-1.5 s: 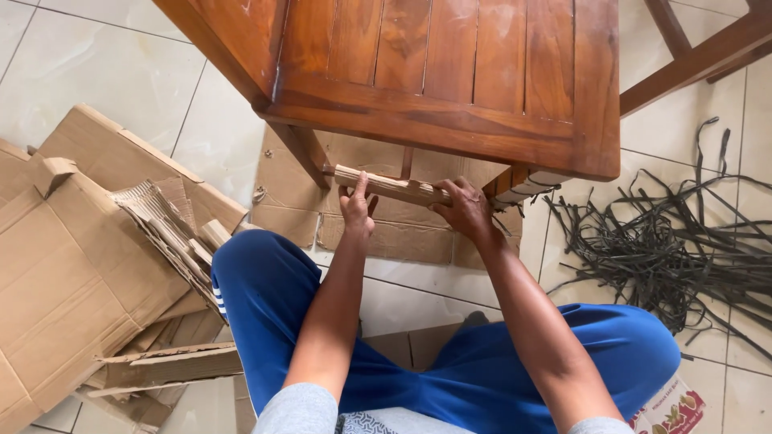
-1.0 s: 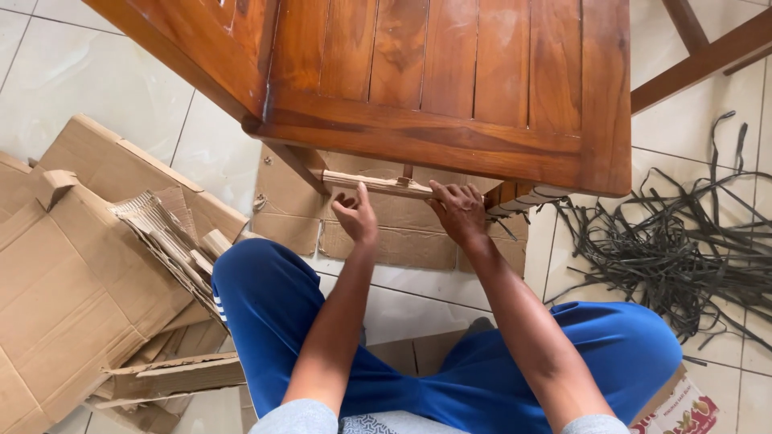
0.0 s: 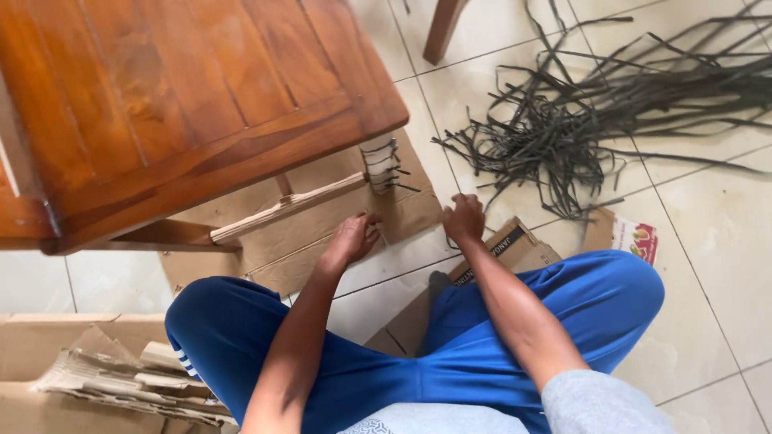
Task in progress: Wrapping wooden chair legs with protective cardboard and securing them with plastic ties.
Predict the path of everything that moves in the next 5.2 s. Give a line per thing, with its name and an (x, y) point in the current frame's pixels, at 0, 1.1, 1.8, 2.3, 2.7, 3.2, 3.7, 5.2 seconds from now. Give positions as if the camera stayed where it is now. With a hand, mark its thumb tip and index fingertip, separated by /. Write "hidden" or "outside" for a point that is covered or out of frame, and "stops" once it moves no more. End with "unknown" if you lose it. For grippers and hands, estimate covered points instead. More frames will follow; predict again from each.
black plastic tie: hidden hidden hidden hidden (478, 166) (469, 187) (374, 215) (365, 198)
left hand: (377, 234)/(379, 223) (386, 245)/(388, 237) (382, 244)/(384, 236) (384, 238)/(388, 230) (382, 238)/(386, 231) (381, 235)/(385, 228) (375, 222)/(381, 220) (347, 188)/(348, 174)
right hand: (446, 208)/(451, 201) (465, 229)/(468, 231) (480, 187)/(483, 176) (459, 202)/(457, 193) (482, 188)/(482, 177) (445, 200)/(440, 193) (369, 208)/(373, 206) (376, 210)/(375, 214)

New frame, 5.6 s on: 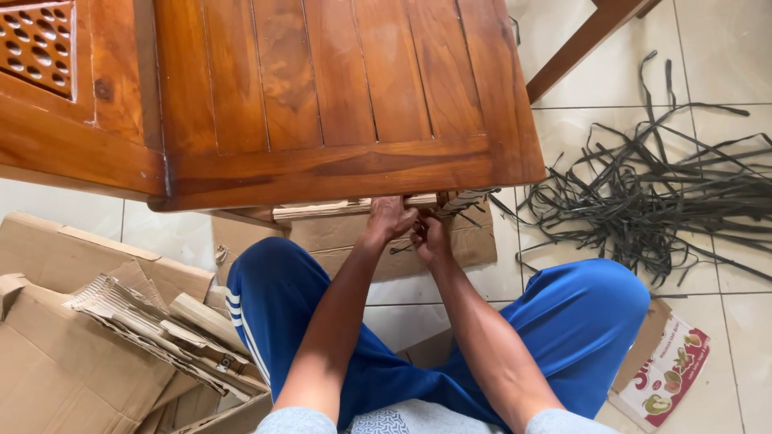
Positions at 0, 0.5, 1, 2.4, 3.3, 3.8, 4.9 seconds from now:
black plastic tie: (413, 229) (418, 226) (418, 207) (427, 209) (420, 208) (425, 204) (425, 214)
left hand: (416, 213)/(408, 204) (418, 186)/(405, 188) (420, 189)/(418, 187) (422, 188)/(420, 189) (417, 194)/(412, 199) (422, 194)/(418, 186) (424, 200)/(426, 195)
right hand: (419, 212)/(423, 212) (416, 217)/(417, 214) (421, 214)/(418, 220) (433, 218)/(432, 210) (417, 215)/(422, 206) (424, 221)/(426, 220) (427, 226)/(430, 227)

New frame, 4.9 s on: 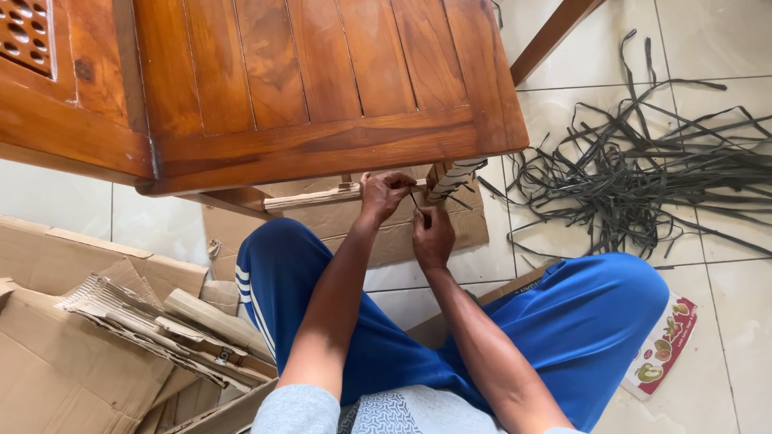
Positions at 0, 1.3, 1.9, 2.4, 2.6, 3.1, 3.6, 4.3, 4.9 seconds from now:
black plastic tie: (415, 200) (417, 190) (418, 188) (413, 189) stops
left hand: (413, 187)/(415, 182) (413, 193)/(416, 189) (415, 194)/(417, 189) (413, 190)/(416, 186) (413, 191)/(417, 186) (409, 178)/(408, 178) (415, 190)/(415, 185) (402, 174)/(404, 175) (409, 182)/(410, 180)
right hand: (417, 213)/(420, 214) (415, 192)/(421, 191) (418, 191)/(420, 189) (413, 198)/(413, 190) (413, 197)/(414, 190) (417, 194)/(416, 189) (414, 191)/(414, 188) (415, 200)/(417, 201) (418, 186)/(420, 186)

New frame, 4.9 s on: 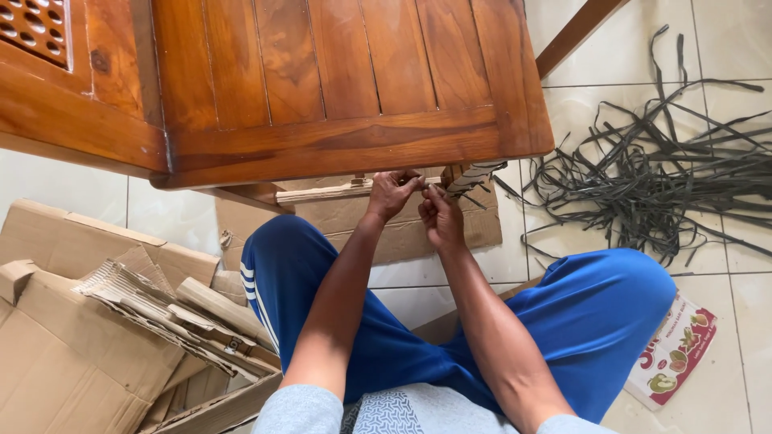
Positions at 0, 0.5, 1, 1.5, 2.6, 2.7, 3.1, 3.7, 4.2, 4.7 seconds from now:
right hand: (432, 186)/(433, 185) (424, 189)/(425, 185) (429, 189)/(428, 191) (428, 188)/(432, 191) (424, 195)/(424, 188) (424, 195)/(425, 188) (427, 191)/(425, 186) (422, 193)/(423, 189) (423, 193)/(425, 189) (425, 201)/(426, 200)

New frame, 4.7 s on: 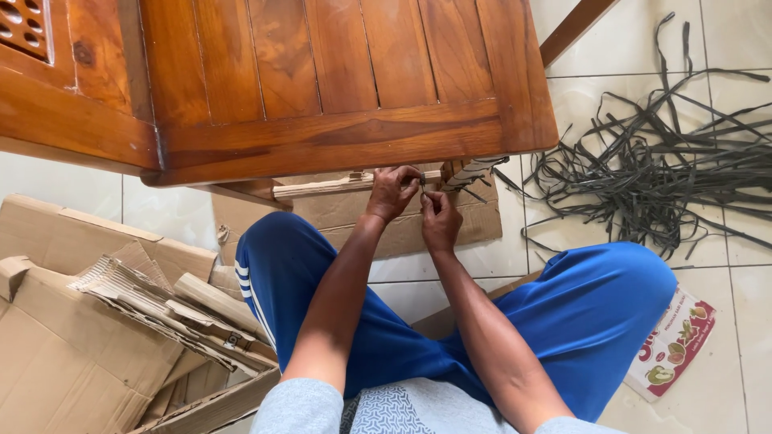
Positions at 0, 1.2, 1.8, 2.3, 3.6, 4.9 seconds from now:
black plastic tie: hidden hidden hidden hidden (527, 230) (437, 226)
left hand: (417, 184)/(421, 180) (423, 177)/(419, 176) (428, 177)/(426, 168) (466, 250)/(473, 246) (460, 260)/(462, 251) (432, 212)/(433, 215)
right hand: (425, 195)/(426, 194) (425, 207)/(423, 208) (468, 217)/(469, 213) (523, 209)/(532, 201) (504, 247)/(508, 252) (444, 237)/(445, 233)

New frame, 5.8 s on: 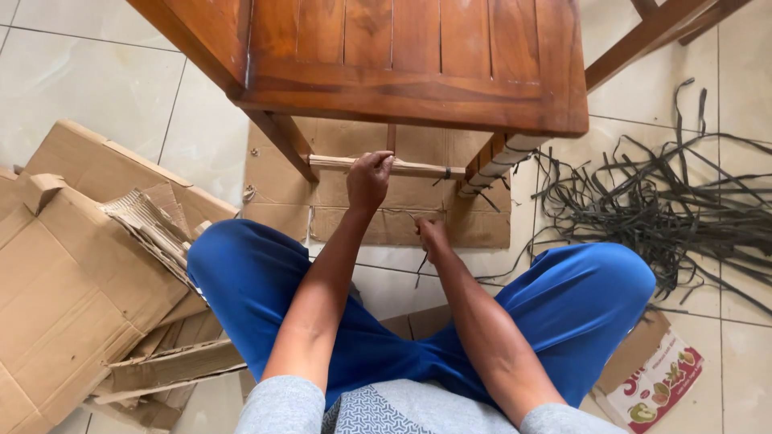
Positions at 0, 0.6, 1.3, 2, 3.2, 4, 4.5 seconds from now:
black plastic tie: (416, 229) (399, 226) (405, 219) (411, 169) (411, 182) stops
left hand: (391, 160)/(393, 156) (404, 174)/(399, 175) (409, 169)/(407, 167) (410, 176)/(409, 174) (410, 173)/(407, 172) (413, 167)/(412, 167) (413, 174)/(416, 167)
right hand: (417, 222)/(416, 229) (406, 188)/(408, 185) (406, 194)/(403, 198) (414, 161)/(414, 165) (418, 189)/(409, 186) (406, 191)/(405, 186) (406, 195)/(408, 192)

